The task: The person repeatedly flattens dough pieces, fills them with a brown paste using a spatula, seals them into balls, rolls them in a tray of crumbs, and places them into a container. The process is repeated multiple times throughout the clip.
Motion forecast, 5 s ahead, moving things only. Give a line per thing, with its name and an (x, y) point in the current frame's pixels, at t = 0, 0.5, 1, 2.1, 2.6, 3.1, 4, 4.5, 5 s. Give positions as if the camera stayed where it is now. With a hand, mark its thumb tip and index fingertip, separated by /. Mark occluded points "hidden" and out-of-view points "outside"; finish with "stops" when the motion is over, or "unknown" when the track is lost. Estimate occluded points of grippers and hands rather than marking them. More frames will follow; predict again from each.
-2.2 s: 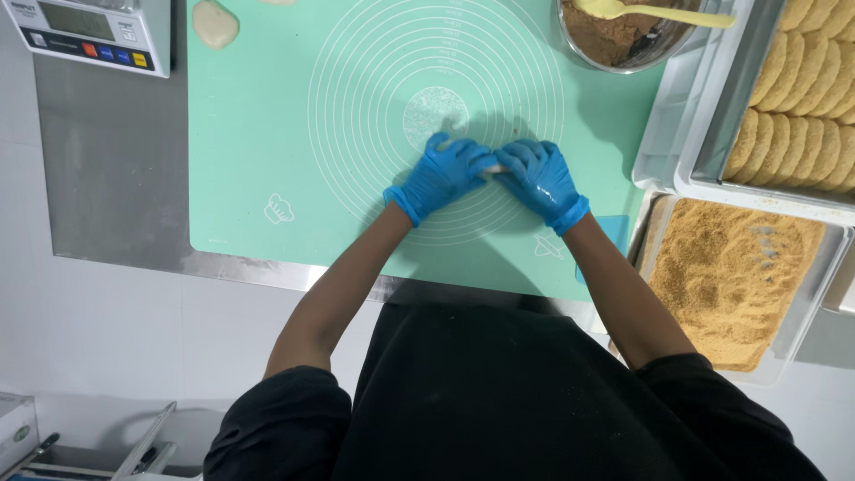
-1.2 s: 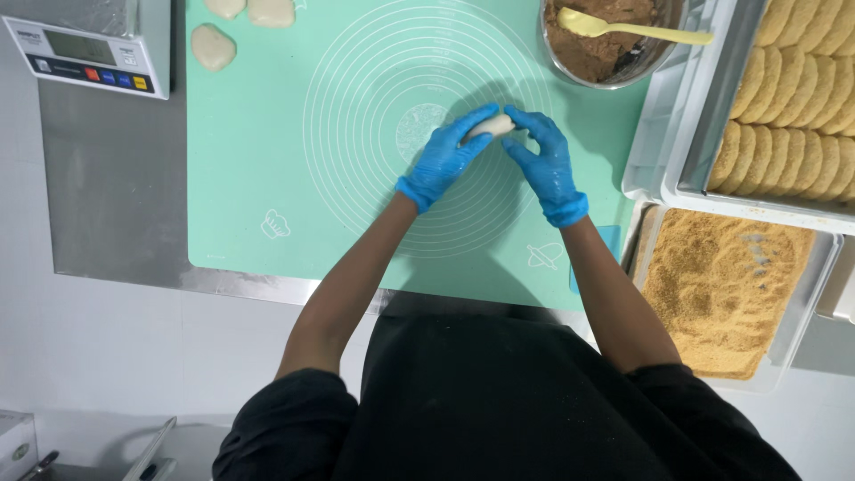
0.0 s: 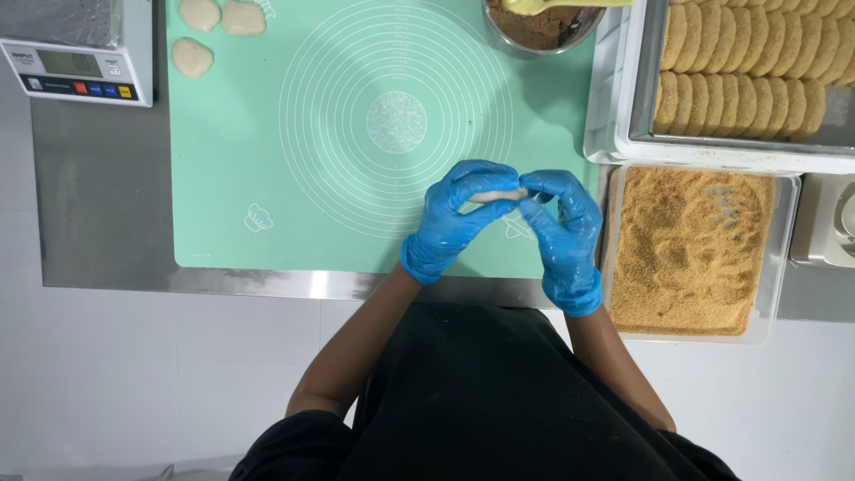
oblong dough piece: (500, 195) (521, 230) (520, 198) (520, 247) (529, 232) (536, 231) (532, 236) hidden hidden
left hand: (514, 206)/(517, 186) (528, 240)/(540, 208) (507, 204)/(519, 159) (512, 252)/(530, 241) (530, 238)/(545, 219) (529, 217)/(550, 209) (540, 245)/(556, 217) (486, 222)/(497, 190) (486, 245)/(509, 210)
right hand: (520, 206)/(524, 188) (543, 220)/(547, 175) (507, 217)/(522, 188) (526, 270)/(523, 229) (541, 257)/(548, 210) (551, 253)/(566, 222) (562, 232)/(584, 209) (579, 200)/(573, 180) (554, 209)/(567, 187)

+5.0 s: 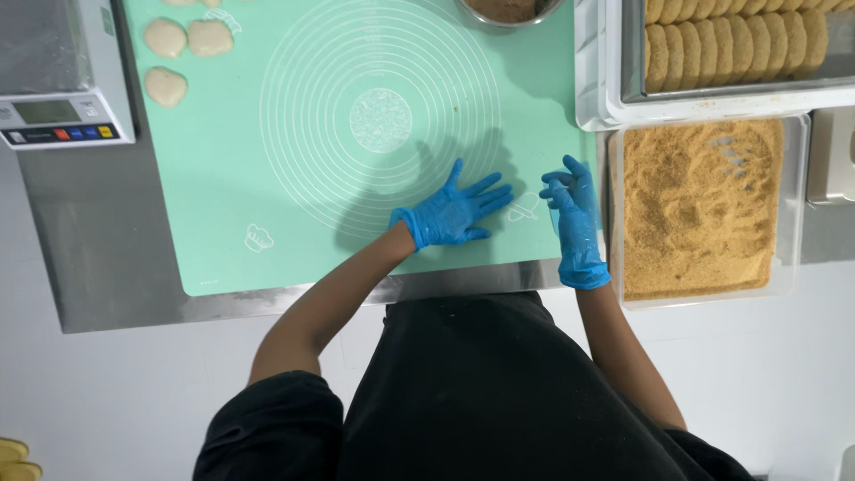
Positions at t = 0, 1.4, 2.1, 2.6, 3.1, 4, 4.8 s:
oblong dough piece: hidden (687, 221) (666, 212) (673, 206) (689, 201) (681, 204) (850, 38)
left hand: (489, 230)/(506, 190) (652, 220)/(659, 213) (645, 213)/(643, 198) (646, 197)/(656, 165) (658, 216)/(663, 175) (682, 212)/(666, 198) outside
right hand: (552, 182)/(563, 157) (685, 229)/(698, 217) (673, 217)/(681, 204) (689, 191)/(688, 173) (714, 207)/(709, 190) (723, 207)/(718, 190) (847, 47)/outside

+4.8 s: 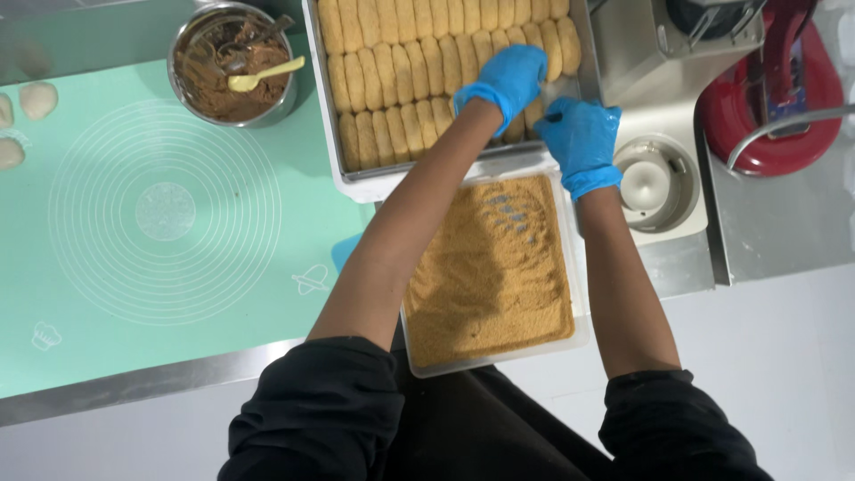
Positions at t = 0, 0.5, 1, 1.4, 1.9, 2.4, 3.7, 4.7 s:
pale dough piece: hidden outside outside outside outside outside (82, 229) (91, 205)
yellow spatula: (266, 73) (266, 73) (266, 73) (266, 73) (266, 73) (266, 73) (284, 76) (292, 87)
left hand: (537, 75)/(539, 75) (354, 136)/(347, 117) (6, 211)/outside (73, 183)/(55, 168) (181, 232)/(190, 216) (179, 221)/(208, 206) (175, 236)/(202, 223) (193, 216)/(216, 200)
right hand: (543, 119)/(554, 113) (565, 112)/(575, 102) (497, 194)/(501, 173) (278, 212)/(274, 193) (202, 226)/(195, 206) (190, 220)/(184, 207) (291, 70)/(296, 66) (306, 87)/(306, 86)

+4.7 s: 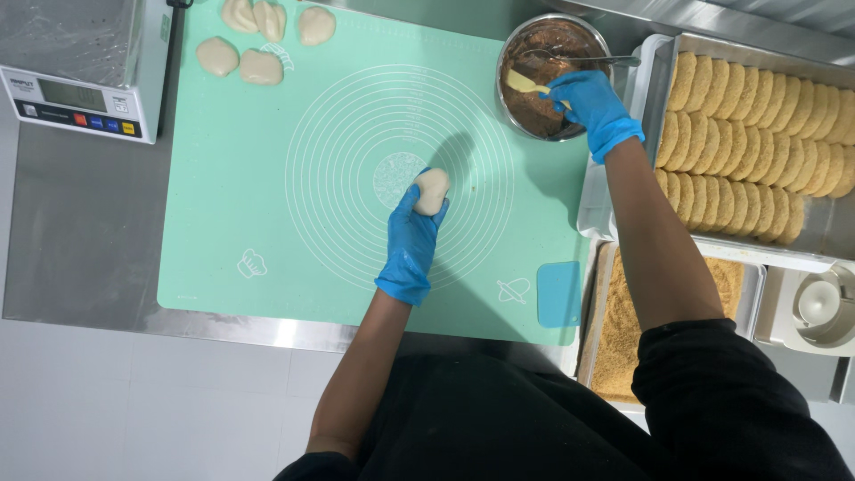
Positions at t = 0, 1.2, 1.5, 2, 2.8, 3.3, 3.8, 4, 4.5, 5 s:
pale dough piece: (430, 191) (452, 168) (458, 190) (463, 205) (473, 213) (461, 205) (472, 210) (474, 207) (481, 228) (460, 247)
yellow spatula: (545, 90) (529, 194) (540, 116) (565, 101) stops
left hand: (412, 190)/(426, 176) (428, 168)/(451, 148) (451, 185)/(461, 160) (453, 198)/(470, 177) (452, 210)/(463, 194) (446, 200)/(463, 179) (454, 200)/(470, 180) (472, 207)/(472, 181) (469, 225)/(472, 205) (454, 248)/(460, 231)
right hand: (553, 93)/(549, 90) (548, 215)/(541, 192) (541, 147)/(536, 129) (486, 196)/(477, 179) (514, 206)/(502, 194) (486, 231)/(475, 195) (495, 233)/(479, 205) (498, 229)/(491, 213) (479, 244)/(482, 218) (471, 256)/(474, 236)

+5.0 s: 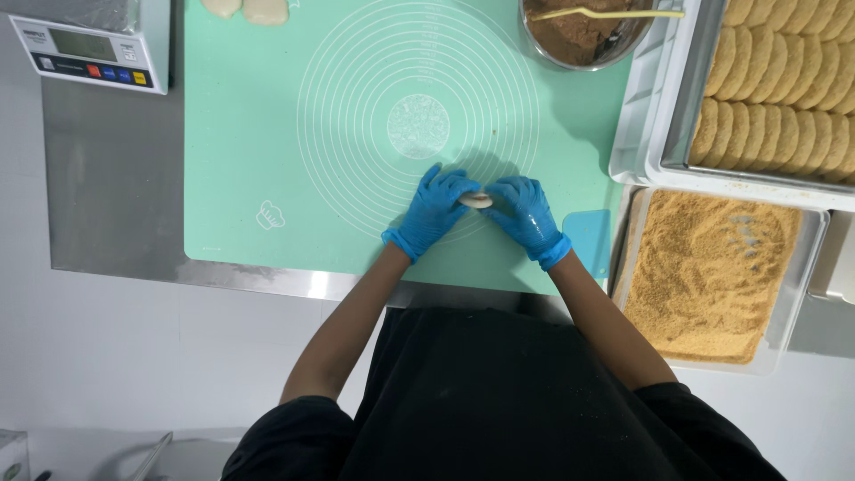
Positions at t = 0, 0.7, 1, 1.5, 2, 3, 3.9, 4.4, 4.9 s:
pale dough piece: (476, 200) (476, 191) (479, 191) (470, 194) (479, 176) (509, 190) (550, 256) (564, 236) (571, 250)
left hand: (470, 202)/(476, 183) (473, 187)/(464, 174) (474, 199)/(477, 180) (464, 200)/(472, 177) (466, 183)/(473, 168) (505, 184)/(515, 173) (549, 252)/(565, 229) (547, 223)/(565, 189) (561, 239)/(578, 227)
right hand: (487, 210)/(489, 187) (492, 199)/(498, 195) (488, 203)/(497, 179) (476, 207)/(485, 178) (481, 193)/(488, 168) (526, 189)/(524, 180) (580, 248)/(566, 207) (543, 250)/(568, 227) (588, 265)/(599, 240)

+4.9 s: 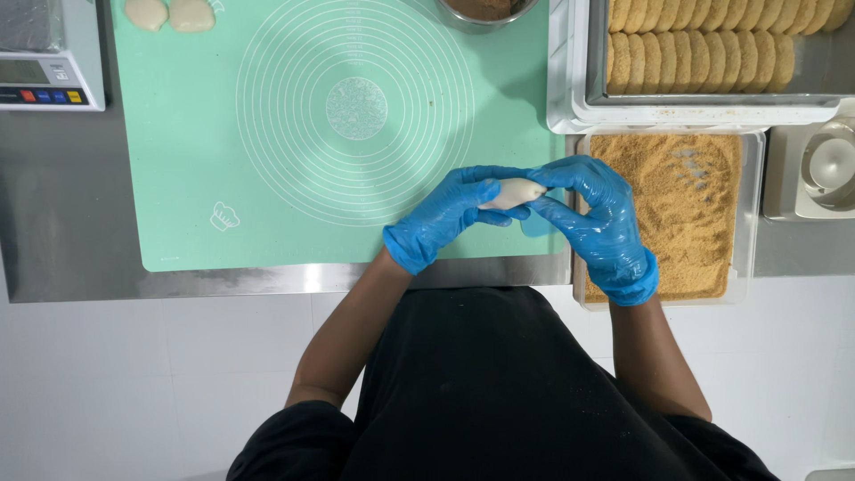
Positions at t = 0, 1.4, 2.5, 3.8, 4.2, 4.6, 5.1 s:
pale dough piece: (513, 194) (513, 193) hidden (582, 194) (645, 236) (652, 212) (643, 225)
left hand: (500, 184)/(523, 174) (523, 210)/(531, 174) (475, 207)/(484, 170) (566, 187)/(571, 173) (630, 236)/(626, 225) (626, 217)/(642, 203) (628, 225)/(629, 207)
right hand: (528, 203)/(532, 175) (551, 184)/(549, 183) (543, 192)/(552, 166) (605, 208)/(608, 190) (669, 244)/(673, 236) (668, 225)/(675, 209) (656, 229)/(661, 214)

